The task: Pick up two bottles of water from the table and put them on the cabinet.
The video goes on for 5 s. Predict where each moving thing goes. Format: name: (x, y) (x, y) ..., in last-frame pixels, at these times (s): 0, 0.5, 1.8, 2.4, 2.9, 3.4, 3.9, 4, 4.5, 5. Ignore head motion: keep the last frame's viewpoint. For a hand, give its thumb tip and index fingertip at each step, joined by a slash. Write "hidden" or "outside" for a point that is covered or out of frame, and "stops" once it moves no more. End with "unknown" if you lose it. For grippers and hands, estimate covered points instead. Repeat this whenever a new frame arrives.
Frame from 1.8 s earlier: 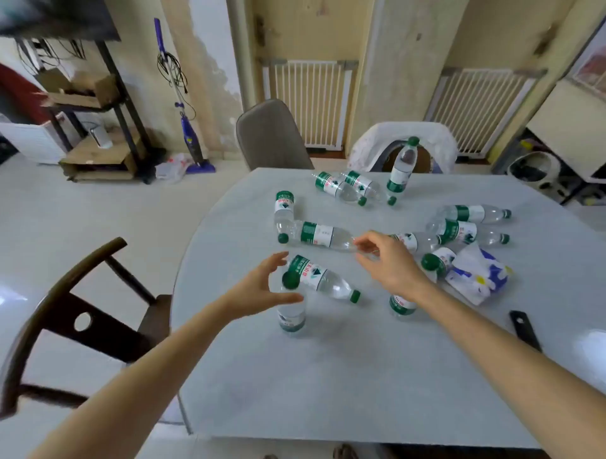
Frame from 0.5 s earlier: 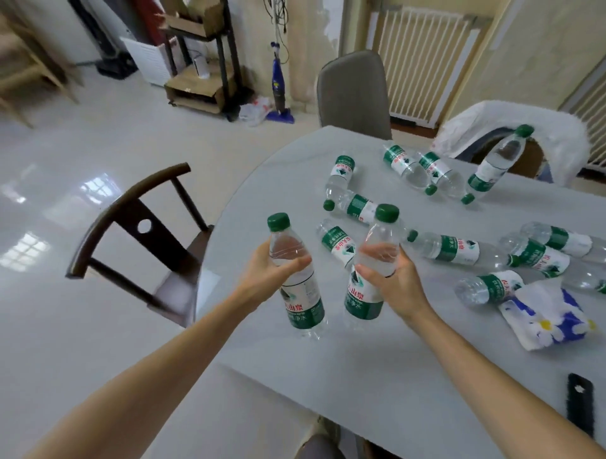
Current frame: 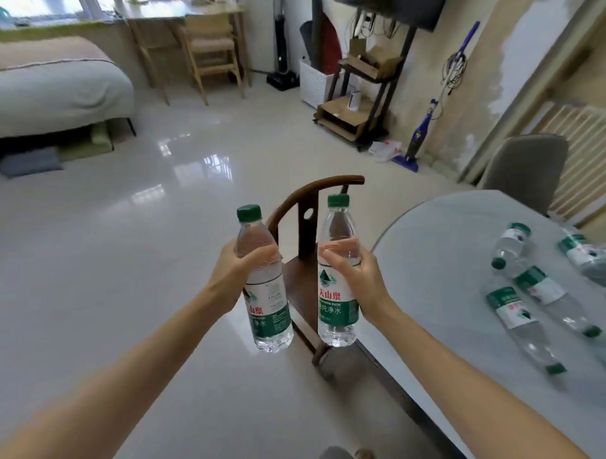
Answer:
green-capped water bottle: (264, 282) outside outside outside outside outside outside outside outside outside
green-capped water bottle: (338, 274) (71, 204) outside outside outside outside outside outside outside outside
left hand: (277, 251)/(276, 246) outside/(3, 208) outside outside outside outside outside outside outside outside
right hand: (322, 256)/(325, 251) (53, 195)/(70, 192) outside outside outside outside outside outside outside outside

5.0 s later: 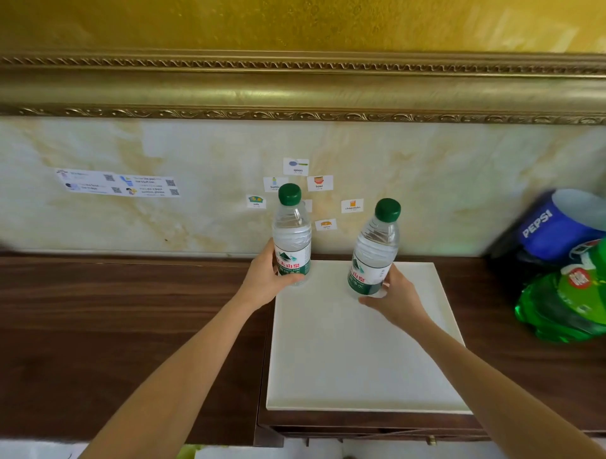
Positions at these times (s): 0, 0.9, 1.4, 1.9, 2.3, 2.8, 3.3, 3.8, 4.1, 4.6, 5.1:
green-capped water bottle: (292, 237) (290, 235) (290, 237) (310, 247) (310, 247) hidden hidden hidden hidden hidden hidden
green-capped water bottle: (374, 250) (330, 236) (329, 236) (351, 248) (351, 248) hidden hidden hidden hidden hidden hidden
left hand: (304, 279)/(293, 242) (305, 278)/(293, 238) (301, 282)/(286, 248) (290, 324)/(290, 315) outside/(131, 443) unknown
right hand: (357, 299)/(368, 265) (320, 285)/(330, 256) (323, 288)/(337, 258) (342, 310)/(342, 297) (207, 416)/(205, 406) unknown

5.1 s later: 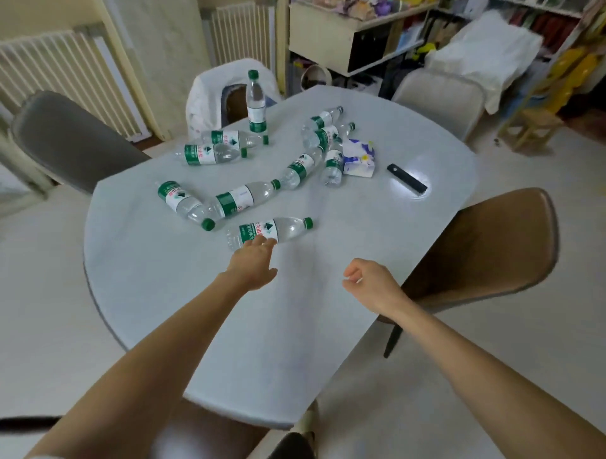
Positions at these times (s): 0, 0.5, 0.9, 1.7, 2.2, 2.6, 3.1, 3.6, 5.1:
green-capped water bottle: (269, 231) (268, 229) (297, 224) (304, 222) (305, 229) (280, 261) outside hidden hidden
green-capped water bottle: (333, 163) (333, 163) (333, 163) (350, 196) (351, 203) (295, 225) outside hidden hidden
left hand: (275, 269)/(272, 238) (275, 243)/(271, 215) (308, 229)/(286, 222) (314, 226)/(292, 218) (313, 225)/(292, 226) (281, 248)/(270, 256) outside unknown
right hand: (347, 279)/(347, 275) (342, 210)/(341, 209) (327, 160)/(340, 173) (347, 202)/(357, 205) (347, 200)/(355, 193) (300, 232)/(296, 216) outside unknown

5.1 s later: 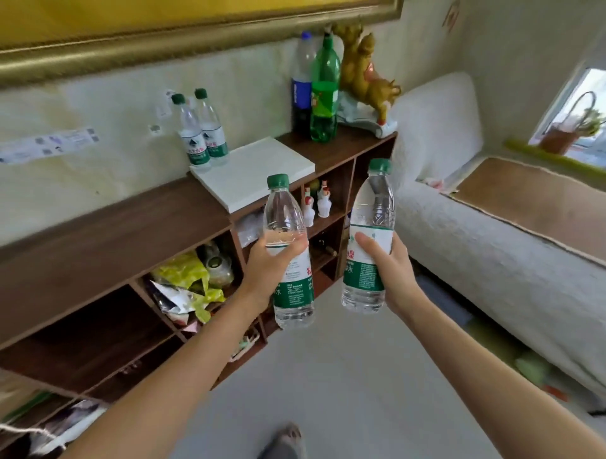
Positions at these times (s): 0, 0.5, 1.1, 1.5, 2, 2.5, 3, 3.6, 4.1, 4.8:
green-capped water bottle: (288, 254) (266, 154) (252, 122) (239, 126) (234, 134) (231, 124) (221, 125) stops
green-capped water bottle: (369, 238) (311, 160) (272, 134) (255, 142) (255, 143) (257, 141) (257, 138) (259, 138) (246, 138) (236, 134)
left hand: (308, 243)/(302, 238) (278, 144)/(267, 144) (268, 121)/(245, 113) (253, 127)/(233, 120) (253, 149)/(233, 143) (247, 152)/(243, 152) (233, 147)/(234, 145) (248, 159)/(249, 155) (254, 163)/(241, 157) (254, 164)/(240, 159)
right hand: (355, 235)/(361, 225) (299, 139)/(307, 130) (272, 117)/(277, 104) (260, 124)/(262, 110) (263, 129)/(262, 117) (263, 128)/(262, 114) (263, 126)/(262, 113) (264, 129)/(264, 116) (255, 139)/(257, 128) (246, 136)/(250, 127)

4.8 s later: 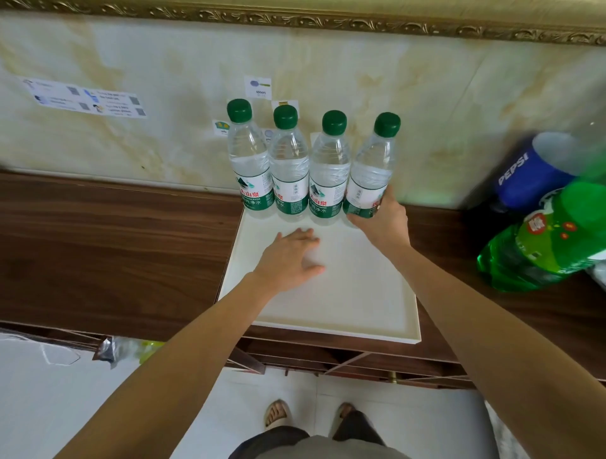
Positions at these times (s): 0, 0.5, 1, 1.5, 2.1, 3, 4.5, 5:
left hand: (323, 264)/(318, 234) (323, 264)/(319, 234) (289, 265)/(283, 242) (94, 436)/(91, 420) unknown
right hand: (347, 213)/(371, 195) (355, 221)/(377, 208) (340, 251)/(340, 239) (141, 381)/(140, 368) outside unknown

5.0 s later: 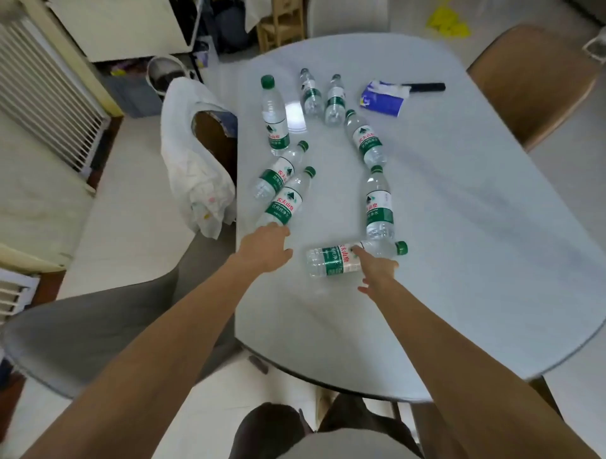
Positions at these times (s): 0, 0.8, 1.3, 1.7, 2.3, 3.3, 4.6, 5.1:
green-capped water bottle: (379, 204) (376, 205) (369, 219) (361, 234) (463, 306) hidden hidden hidden
green-capped water bottle: (355, 257) (412, 287) (417, 282) (418, 292) (524, 442) hidden hidden hidden
left hand: (292, 246)/(287, 228) (390, 201)/(362, 196) (374, 231)/(357, 211) (368, 240)/(355, 231) (471, 329)/(470, 322) unknown
right hand: (351, 247)/(387, 265) (403, 274)/(435, 277) (408, 272)/(434, 267) (404, 282)/(428, 279) (517, 407)/(560, 418) unknown

